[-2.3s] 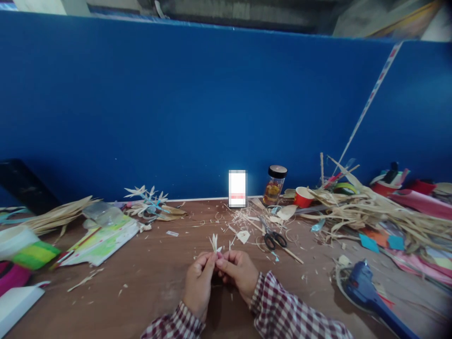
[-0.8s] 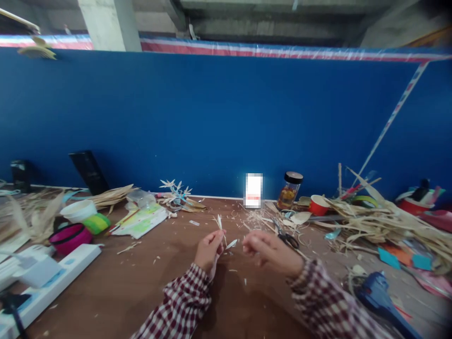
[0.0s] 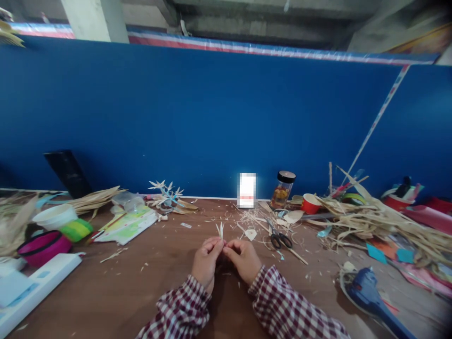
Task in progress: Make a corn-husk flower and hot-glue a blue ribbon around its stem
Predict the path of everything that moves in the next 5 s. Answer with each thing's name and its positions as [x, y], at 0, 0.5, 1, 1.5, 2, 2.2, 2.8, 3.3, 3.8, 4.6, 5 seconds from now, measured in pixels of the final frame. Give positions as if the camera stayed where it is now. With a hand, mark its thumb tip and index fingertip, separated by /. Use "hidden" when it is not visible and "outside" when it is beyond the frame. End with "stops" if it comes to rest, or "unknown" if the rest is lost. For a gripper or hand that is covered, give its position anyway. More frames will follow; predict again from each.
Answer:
left hand: [224, 241]/[224, 242] [228, 242]/[232, 242] [228, 243]/[230, 246] [229, 244]/[232, 245] [228, 244]/[230, 243] [228, 245]/[229, 244] [228, 244]/[230, 244] [227, 242]/[230, 242] [229, 244]/[231, 244] stops

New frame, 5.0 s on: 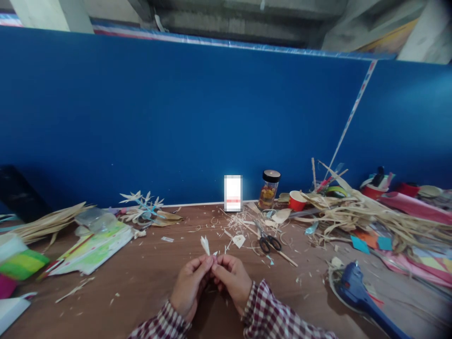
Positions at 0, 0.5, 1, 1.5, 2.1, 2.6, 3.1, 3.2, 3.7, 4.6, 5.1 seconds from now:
small corn-husk flower: [206, 248] [209, 247] [207, 247] [202, 243] [198, 241] [194, 239] [191, 239] [197, 240] [218, 251] stops
left hand: [214, 259]/[218, 261] [214, 260]/[216, 257] [213, 259]/[215, 262] [208, 256]/[210, 256] [205, 255]/[206, 252] [201, 251]/[202, 249] [198, 250]/[198, 248] [202, 251]/[203, 250] [219, 263]/[220, 265] [219, 264]/[220, 270] [218, 265]/[217, 275]
right hand: [211, 263]/[212, 270] [212, 261]/[213, 268] [211, 264]/[212, 270] [209, 267]/[211, 270] [227, 243]/[228, 246] [213, 262]/[211, 274] [257, 222]/[253, 236] [243, 231]/[241, 241] [219, 253]/[218, 255] [220, 257]/[214, 259] [219, 259]/[214, 261]

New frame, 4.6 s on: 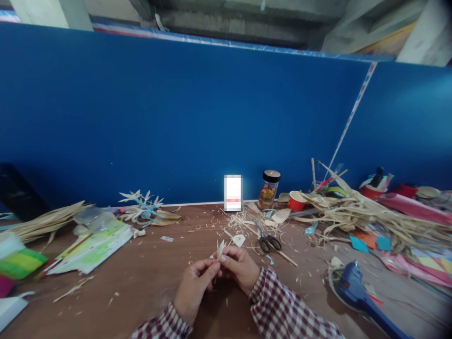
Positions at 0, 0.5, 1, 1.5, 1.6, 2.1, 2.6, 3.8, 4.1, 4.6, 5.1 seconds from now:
small corn-husk flower: [219, 252] [219, 253] [220, 252] [220, 251] [221, 249] [219, 250] [222, 246] [221, 264] stops
left hand: [219, 263]/[220, 269] [218, 265]/[217, 274] [221, 266]/[224, 264] [221, 266]/[224, 267] [222, 267]/[224, 264] [220, 265]/[221, 273] [221, 265]/[224, 268] [211, 263]/[205, 243] [261, 301]/[254, 276] [212, 241]/[213, 242] [172, 223]/[183, 222]
right hand: [220, 257]/[214, 258] [219, 259]/[215, 261] [222, 254]/[220, 258] [222, 254]/[220, 259] [223, 253]/[221, 257] [218, 258]/[218, 262] [221, 251]/[221, 256] [275, 237]/[243, 235] [299, 249]/[253, 247] [292, 271]/[278, 269] [278, 311]/[271, 299]

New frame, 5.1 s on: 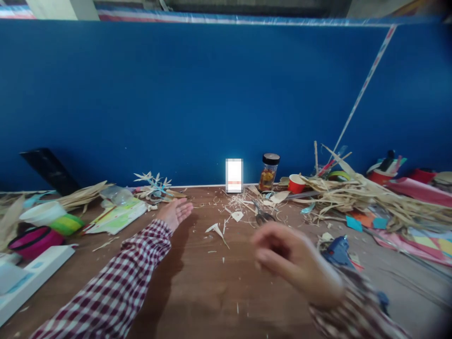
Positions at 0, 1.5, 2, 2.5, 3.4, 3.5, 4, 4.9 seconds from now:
left hand: [178, 198]/[188, 198] [235, 227]/[241, 209] [180, 172]/[212, 179] [197, 200]/[193, 194] [206, 237]/[207, 229] [205, 234]/[206, 226] [204, 235]/[205, 228] [201, 229]/[202, 222]

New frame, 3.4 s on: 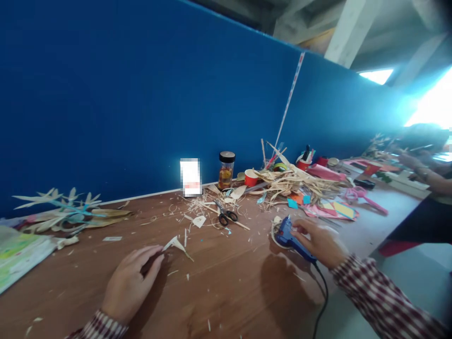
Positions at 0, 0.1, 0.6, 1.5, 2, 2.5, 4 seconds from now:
small corn-husk flower: [179, 246] [179, 246] [179, 246] [179, 246] [179, 246] [179, 246] [186, 235]
left hand: [162, 259]/[163, 248] [161, 256]/[161, 246] [159, 258]/[160, 248] [154, 254]/[155, 243] [128, 249]/[133, 240] [28, 263]/outside [185, 242]/[188, 247]
right hand: [293, 230]/[293, 227] [291, 235]/[289, 232] [198, 272]/[198, 261] [149, 274]/[150, 242] [207, 195]/[207, 208] [216, 191]/[218, 197] [194, 225]/[189, 223]

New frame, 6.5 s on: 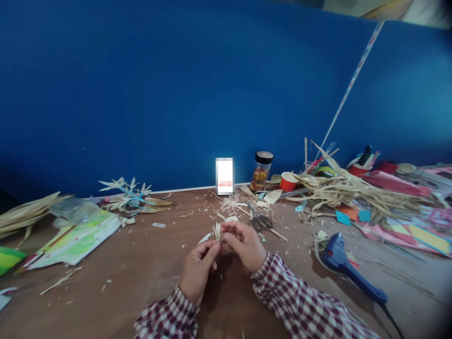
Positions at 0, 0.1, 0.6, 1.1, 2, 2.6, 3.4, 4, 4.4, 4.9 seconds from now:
small corn-husk flower: [217, 234] [215, 233] [218, 231] [213, 230] [215, 230] [213, 231] [216, 231] [217, 233] [217, 232] [203, 227]
blue hot glue gun: [340, 258] [340, 258] [340, 258] [340, 258] [340, 258] [341, 258] [369, 250] [352, 233] [379, 222] [257, 218]
left hand: [220, 244]/[222, 245] [217, 243]/[220, 244] [220, 245]/[222, 244] [216, 242]/[219, 242] [217, 243]/[219, 242] [217, 243]/[219, 242] [219, 244]/[221, 243] [222, 245]/[223, 244] [221, 245]/[222, 244] [208, 239]/[209, 236]
right hand: [225, 236]/[222, 226] [231, 231]/[227, 223] [250, 239]/[243, 220] [251, 235]/[244, 225] [278, 247]/[261, 229] [343, 266]/[348, 254] [374, 272]/[371, 253] [372, 252]/[371, 230] [381, 242]/[386, 223] [257, 229]/[255, 233]

